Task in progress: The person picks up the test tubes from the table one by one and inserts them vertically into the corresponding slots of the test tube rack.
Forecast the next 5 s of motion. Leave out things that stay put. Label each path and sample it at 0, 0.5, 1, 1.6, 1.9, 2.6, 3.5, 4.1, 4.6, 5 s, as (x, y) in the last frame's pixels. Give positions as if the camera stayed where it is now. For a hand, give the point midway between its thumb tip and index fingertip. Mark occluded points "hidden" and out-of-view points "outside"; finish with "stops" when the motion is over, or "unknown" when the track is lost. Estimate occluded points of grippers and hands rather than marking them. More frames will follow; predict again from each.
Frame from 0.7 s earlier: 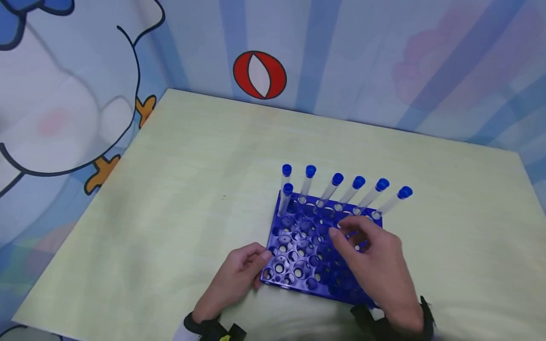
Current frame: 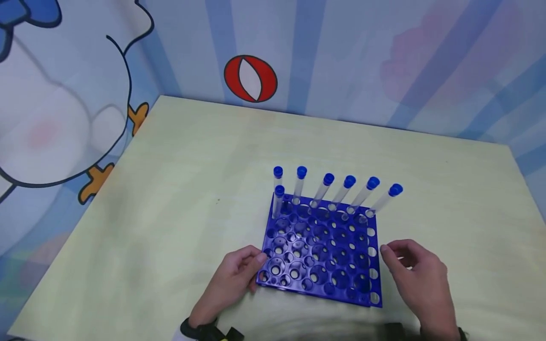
clear test tube with blue cap: hidden hidden (380, 261) (380, 262) (382, 261) (400, 256) (420, 253) (398, 222) (358, 207) (337, 203)
right hand: (374, 238) (371, 251) (371, 252) (372, 254) (374, 254) (390, 245) (398, 245) (379, 221) (344, 209) (327, 206)

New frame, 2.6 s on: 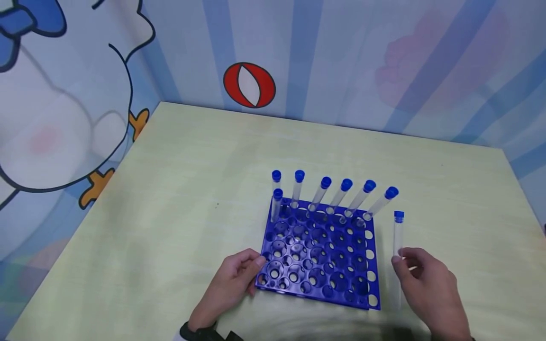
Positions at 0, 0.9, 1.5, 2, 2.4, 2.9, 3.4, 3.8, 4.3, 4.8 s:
clear test tube with blue cap: (398, 258) (416, 254) (394, 224) (355, 210) (334, 206) (312, 202) (304, 201) (300, 202) (299, 204) (297, 207)
right hand: (387, 247) (395, 247) (375, 223) (342, 211) (325, 209) (305, 207) (297, 205) (293, 205) (293, 207) (293, 211)

